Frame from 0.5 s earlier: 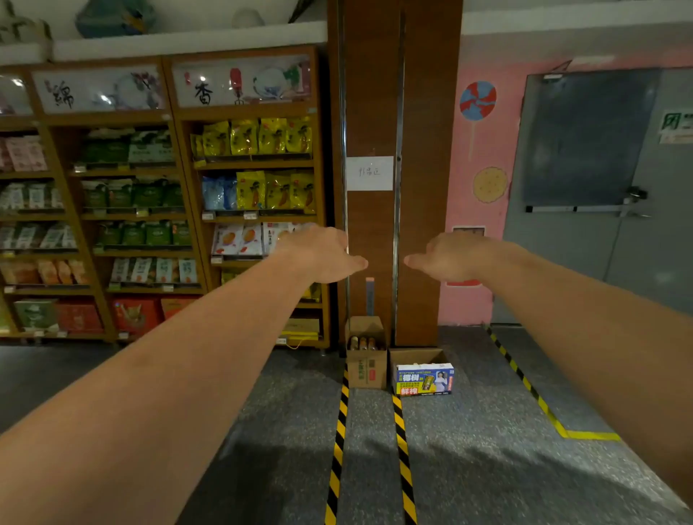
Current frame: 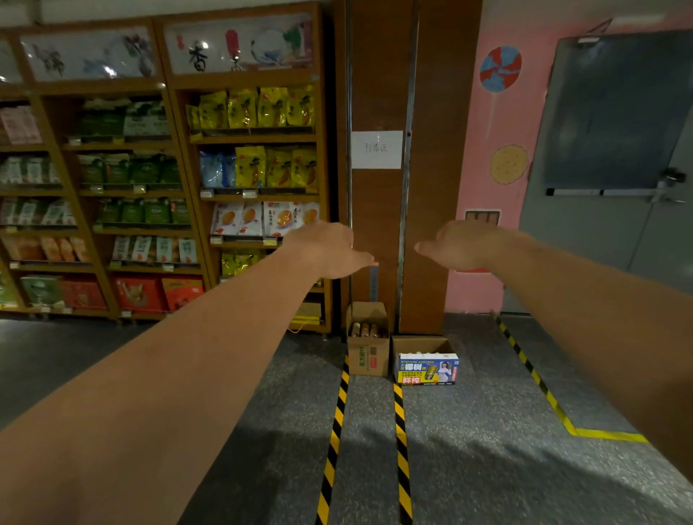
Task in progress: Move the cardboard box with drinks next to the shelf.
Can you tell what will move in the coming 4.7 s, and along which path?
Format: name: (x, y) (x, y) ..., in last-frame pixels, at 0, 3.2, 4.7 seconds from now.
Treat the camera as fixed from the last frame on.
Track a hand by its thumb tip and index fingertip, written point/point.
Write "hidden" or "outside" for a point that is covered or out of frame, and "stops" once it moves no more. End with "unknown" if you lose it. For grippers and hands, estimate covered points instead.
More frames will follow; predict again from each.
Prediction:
left hand: (375, 252)/(349, 240) (385, 217)/(377, 218) (374, 273)/(367, 275)
right hand: (412, 241)/(434, 234) (394, 217)/(402, 220) (386, 277)/(391, 277)

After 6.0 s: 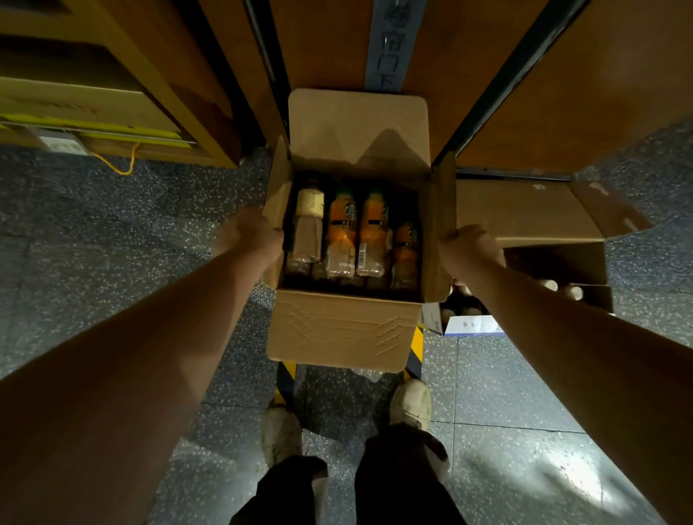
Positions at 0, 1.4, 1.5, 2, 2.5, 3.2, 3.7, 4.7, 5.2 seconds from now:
brown cardboard box of orange-labeled coffee bottles: (355, 240) (25, 376) outside outside outside outside outside hidden hidden
left hand: (274, 228)/(259, 221) outside outside outside outside outside outside unknown
right hand: (447, 236)/(458, 238) (116, 253)/(96, 265) (21, 255)/(50, 260) outside outside outside outside unknown

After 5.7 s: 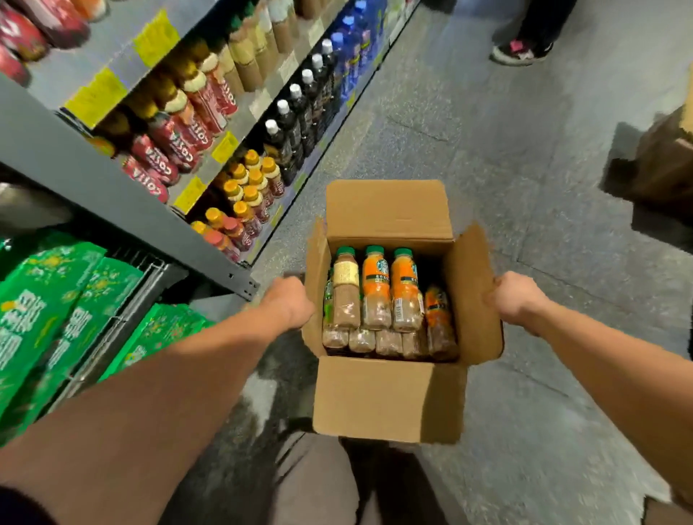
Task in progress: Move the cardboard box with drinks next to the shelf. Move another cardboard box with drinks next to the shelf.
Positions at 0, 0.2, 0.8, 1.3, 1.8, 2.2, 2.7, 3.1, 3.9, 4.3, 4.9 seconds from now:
brown cardboard box of orange-labeled coffee bottles: (392, 303) (385, 255) (348, 205) (331, 219) (326, 225) (332, 231) (338, 236) (338, 236) (338, 236) hidden hidden
left hand: (309, 301)/(301, 306) (308, 255)/(305, 271) (314, 245)/(317, 246) (308, 258)/(312, 260) (303, 262)/(306, 266) (317, 269)/(318, 271) (267, 188)/(252, 192) (205, 149)/(180, 160) unknown
right hand: (494, 299)/(497, 309) (471, 229)/(478, 235) (388, 153)/(396, 157) (359, 169)/(367, 171) (350, 176)/(356, 175) (357, 185)/(361, 183) (308, 149)/(311, 147) (256, 103)/(265, 99) outside unknown

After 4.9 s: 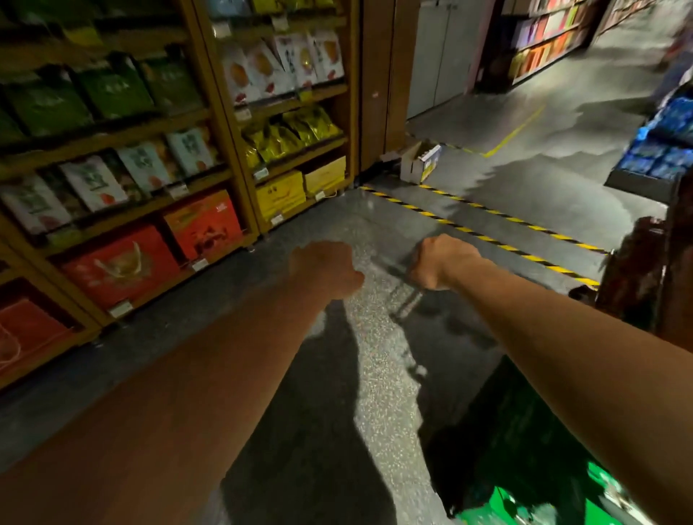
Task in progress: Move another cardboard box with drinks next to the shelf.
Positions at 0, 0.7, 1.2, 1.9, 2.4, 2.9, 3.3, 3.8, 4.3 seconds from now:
left hand: (359, 269)/(344, 257) (379, 126)/(373, 127) (413, 88)/(411, 89) (431, 75)/(428, 76) (436, 76)/(432, 78) (427, 87)/(423, 90) (424, 103)/(421, 107) (418, 134)/(417, 135) (409, 157)/(401, 159)
right hand: (413, 267)/(421, 264) (415, 140)/(418, 141) (437, 94)/(441, 96) (448, 74)/(450, 76) (449, 74)/(450, 76) (441, 83)/(441, 85) (435, 99)/(435, 101) (429, 126)/(430, 128) (427, 145)/(426, 144)

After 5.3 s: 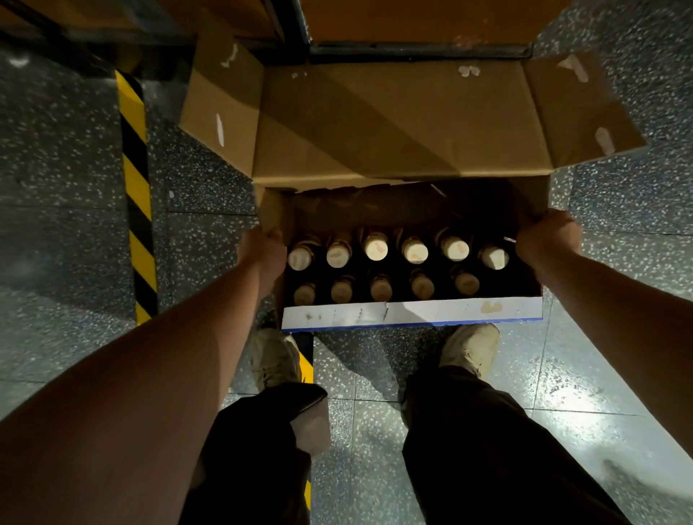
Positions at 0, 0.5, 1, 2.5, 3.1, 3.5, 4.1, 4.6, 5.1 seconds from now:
blue and white carton of white-capped bottles: (403, 247) (404, 248) (401, 249) (69, 393) outside hidden hidden hidden outside
left hand: (274, 230)/(275, 238) (286, 250)/(285, 254) (284, 271)/(291, 249) outside unknown
right hand: (527, 220)/(536, 224) (508, 247)/(522, 251) (526, 265)/(516, 250) (404, 380)/(414, 310) unknown

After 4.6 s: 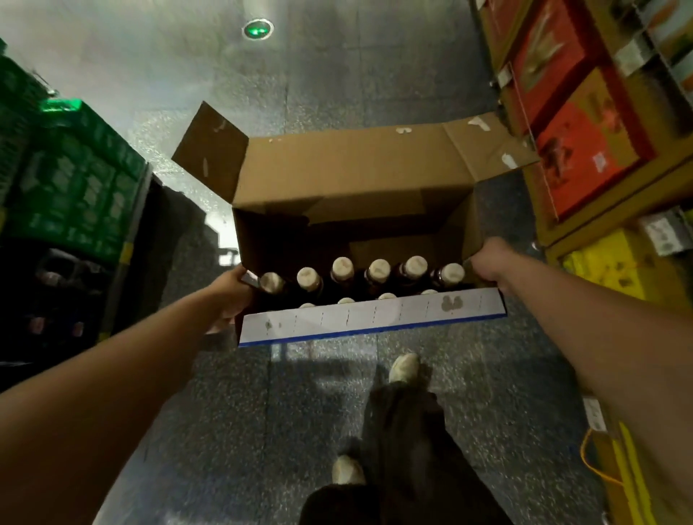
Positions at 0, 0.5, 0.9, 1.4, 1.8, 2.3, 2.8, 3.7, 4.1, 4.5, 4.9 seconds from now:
blue and white carton of white-capped bottles: (363, 263) (282, 101) (222, 17) outside outside outside outside outside outside outside outside
left hand: (265, 292)/(266, 275) (217, 147)/(209, 131) (163, 51)/(158, 44) outside outside outside outside outside outside outside outside
right hand: (473, 262)/(472, 260) (370, 78)/(371, 83) (298, 1)/(300, 9) outside outside outside outside outside outside outside outside

